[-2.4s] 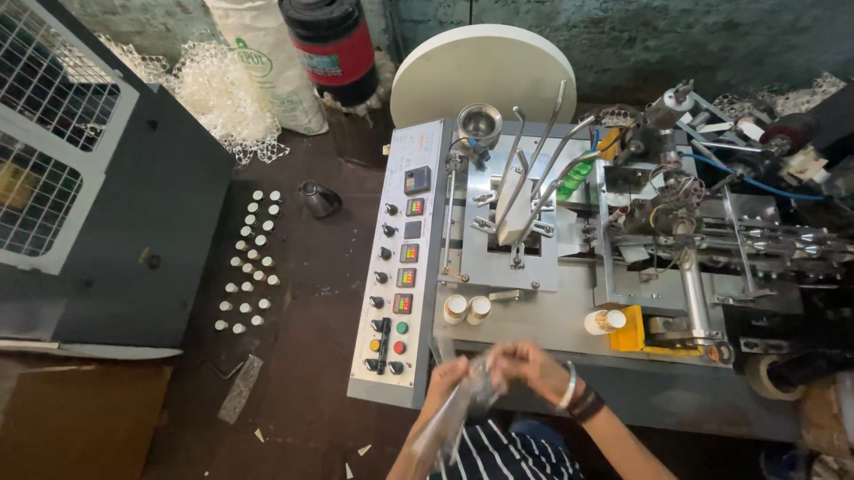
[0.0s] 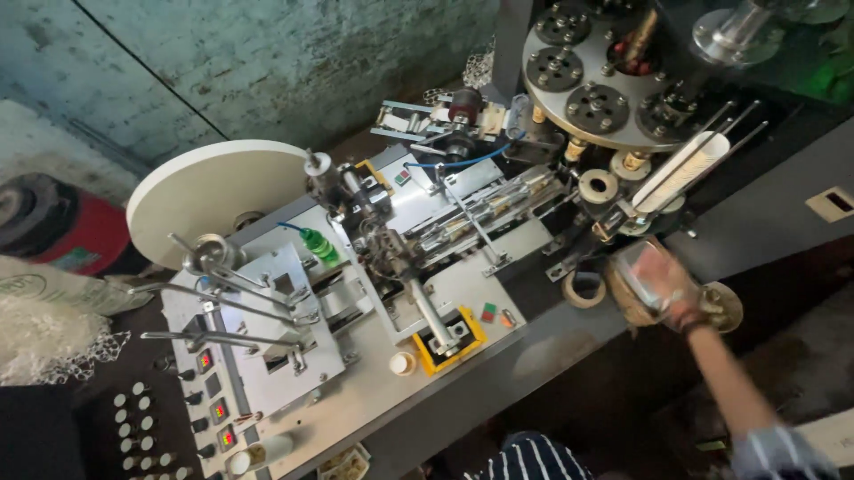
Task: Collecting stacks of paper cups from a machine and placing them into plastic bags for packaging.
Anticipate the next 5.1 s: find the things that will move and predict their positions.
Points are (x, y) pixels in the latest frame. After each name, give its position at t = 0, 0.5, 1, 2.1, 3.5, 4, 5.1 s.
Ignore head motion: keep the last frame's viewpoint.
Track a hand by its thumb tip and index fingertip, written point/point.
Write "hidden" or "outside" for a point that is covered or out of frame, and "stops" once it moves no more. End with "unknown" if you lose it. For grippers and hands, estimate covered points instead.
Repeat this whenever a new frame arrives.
long stack of paper cups: (682, 173) (725, 132) (661, 152) outside outside outside (301, 426)
right hand: (631, 267)/(637, 259) (671, 183)/(680, 152) (582, 238)/(591, 197) (313, 478)/(316, 458) (244, 466)/(239, 434) (266, 475)/(267, 444) (299, 440)/(303, 409)

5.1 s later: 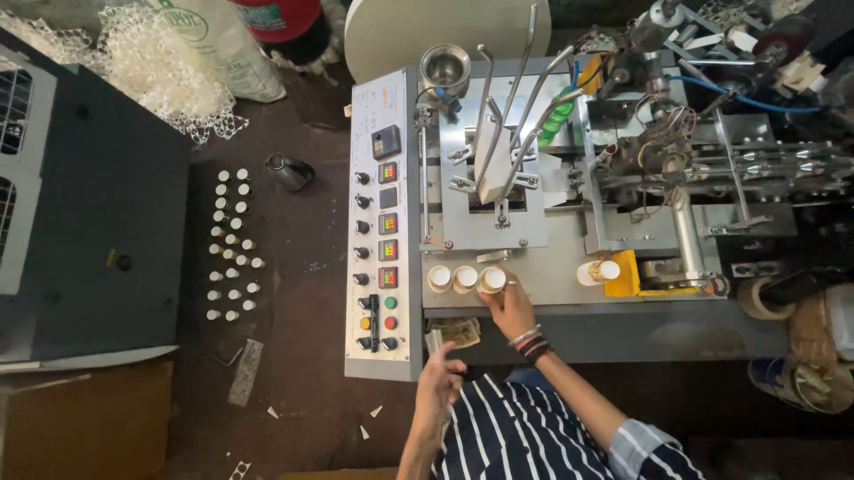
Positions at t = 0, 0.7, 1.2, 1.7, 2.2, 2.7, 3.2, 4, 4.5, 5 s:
clear plastic bag: (435, 349) (446, 349) (435, 353) (449, 352) (462, 384) (494, 357) (494, 376) (484, 403) (488, 417) (483, 311)
few nested paper cups: hidden hidden (503, 271) (616, 270) (604, 274) stops
left hand: (434, 357)/(451, 346) (434, 348)/(454, 338) (428, 352)/(451, 346) (455, 356)/(463, 358) (497, 344)/(508, 369) (493, 359)/(489, 360) (478, 351)/(490, 367) (487, 370)/(489, 379) (497, 384)/(495, 395) (473, 303)/(478, 296)
right hand: (482, 293)/(498, 269) (496, 281)/(506, 255) (505, 282)/(516, 257) (613, 275)/(636, 258) (546, 343)/(557, 312) (508, 350)/(503, 332) (512, 351)/(511, 362) (521, 355)/(518, 375) (508, 389)/(510, 396) (502, 283)/(494, 274)

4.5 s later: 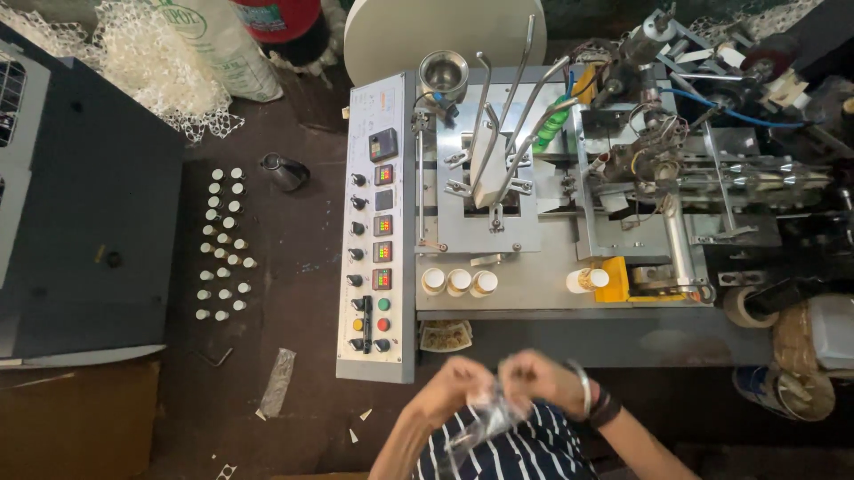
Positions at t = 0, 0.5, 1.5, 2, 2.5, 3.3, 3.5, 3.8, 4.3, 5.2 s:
clear plastic bag: (486, 419) (480, 313) (469, 392) hidden hidden hidden hidden hidden hidden hidden
long stack of paper cups: (483, 283) (487, 299) (467, 399) hidden hidden hidden hidden hidden hidden hidden
clear plastic bag: hidden hidden hidden hidden hidden hidden hidden hidden (786, 350) (677, 347)
left hand: (495, 385)/(492, 396) (471, 305)/(476, 298) (481, 358)/(486, 359) unknown
right hand: (506, 391)/(508, 397) (500, 285)/(492, 277) (507, 329)/(494, 333) (464, 382)/(462, 369) (573, 388)/(575, 378) (763, 356)/(782, 359) (755, 352)/(799, 356) (771, 346)/(778, 353) (820, 369)/(818, 365) (714, 315)/(696, 307)

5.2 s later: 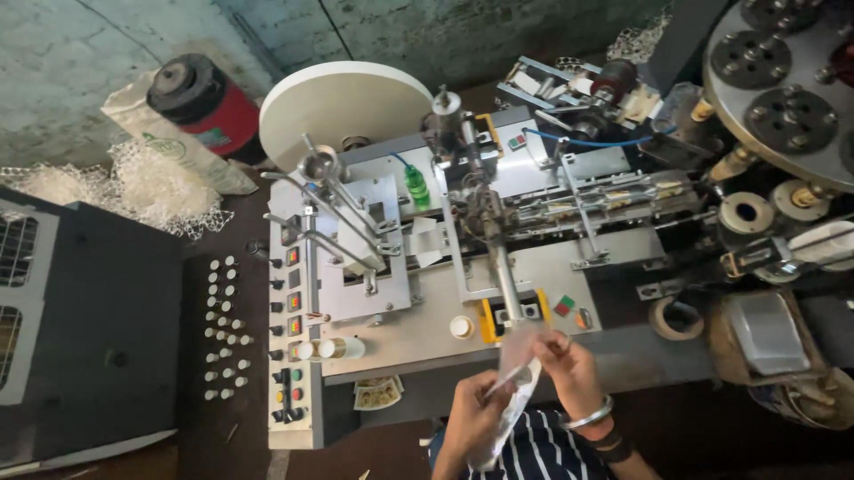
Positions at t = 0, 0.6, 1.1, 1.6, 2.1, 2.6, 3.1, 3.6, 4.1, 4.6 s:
stack of paper cups: (342, 348) (342, 348) (342, 348) (342, 348) (342, 348) (342, 348) (342, 348) (350, 343) (402, 397) outside
clear plastic bag: (511, 384) (365, 445) (364, 425) (334, 448) (343, 467) outside (332, 426) (364, 358) (401, 401) (447, 474)
folded clear plastic bag: hidden hidden hidden hidden (337, 418) (361, 459) (302, 418) (345, 371) (393, 392) (409, 439)
left hand: (512, 387)/(510, 397) (380, 437)/(390, 413) (374, 438)/(377, 441) (351, 419)/(356, 419) (349, 428)/(355, 430) (364, 477)/(373, 472) (314, 407)/(323, 401) (354, 362)/(361, 361) (416, 394)/(417, 386) (418, 443)/(432, 438)
right hand: (542, 345)/(533, 339) (380, 408)/(380, 401) (382, 394)/(379, 389) (373, 403)/(364, 400) (385, 411)/(381, 429) outside (332, 376)/(334, 372) (352, 339)/(338, 333) (386, 373)/(391, 376) (459, 391)/(455, 402)

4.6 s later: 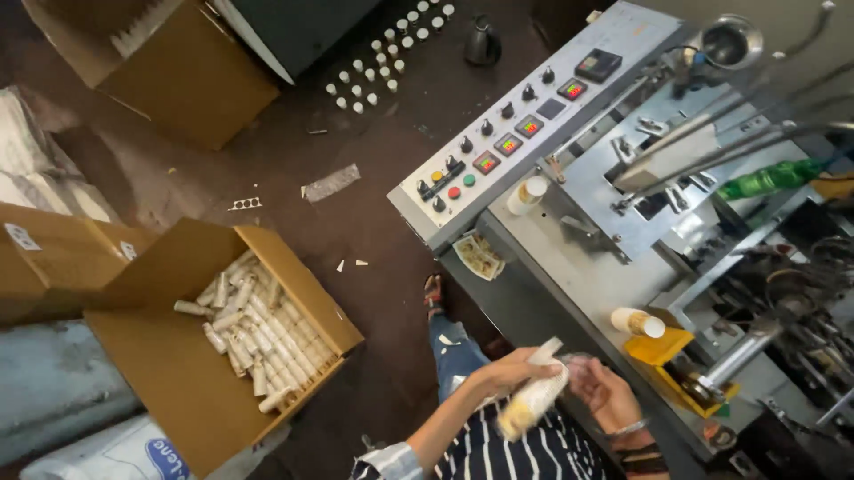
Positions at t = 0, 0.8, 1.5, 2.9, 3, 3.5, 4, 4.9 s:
stack of paper cups: (532, 403) (263, 386) hidden hidden hidden hidden hidden hidden
clear plastic bag: (536, 397) (263, 387) hidden hidden hidden hidden hidden hidden
folded clear plastic bag: (544, 353) (325, 375) (474, 420) (605, 400) (655, 409) (595, 392) (518, 329) (415, 265)
long stack of paper cups: hidden hidden hidden hidden hidden (739, 451) (594, 327) (540, 211)
left hand: (558, 369)/(560, 372) (325, 384)/(316, 370) (473, 427)/(482, 409) (625, 413)/(618, 394) (678, 431)/(674, 399) (620, 399)/(622, 395) (538, 327)/(554, 341) (429, 252)/(443, 266)
right hand: (598, 361)/(579, 360) (537, 416)/(537, 403) outside/(591, 479) unknown

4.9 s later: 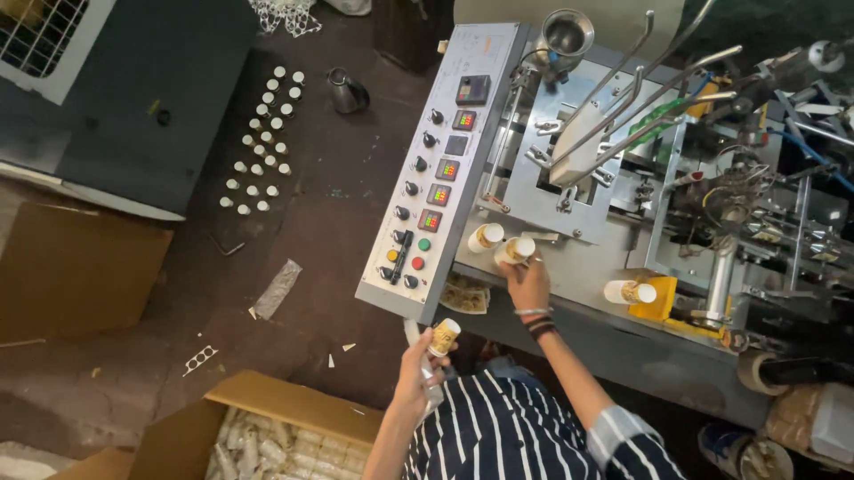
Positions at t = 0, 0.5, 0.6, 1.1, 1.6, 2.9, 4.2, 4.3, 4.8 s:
folded clear plastic bag: (419, 349) (432, 347) (437, 341) (453, 327) (423, 339) (392, 359) (382, 390) (379, 389) (363, 362)
long stack of paper cups: (515, 252) (498, 248) stops
short stack of paper cups: (443, 337) (462, 336) (469, 331) (487, 321) (452, 328) (417, 350) (404, 376) (402, 376) (382, 356)
left hand: (427, 331)/(445, 333) (446, 333)/(457, 325) (455, 330)/(465, 324) (469, 317)/(480, 321) (435, 323)/(445, 325) (403, 354)/(414, 348) (389, 379)/(396, 371) (388, 378)/(394, 370) (377, 357)/(375, 353)
right hand: (504, 263)/(528, 247) (506, 291)/(518, 268) (510, 313)/(510, 287) (502, 321)/(505, 294) (519, 264)/(533, 242) (529, 296)/(539, 268) unknown

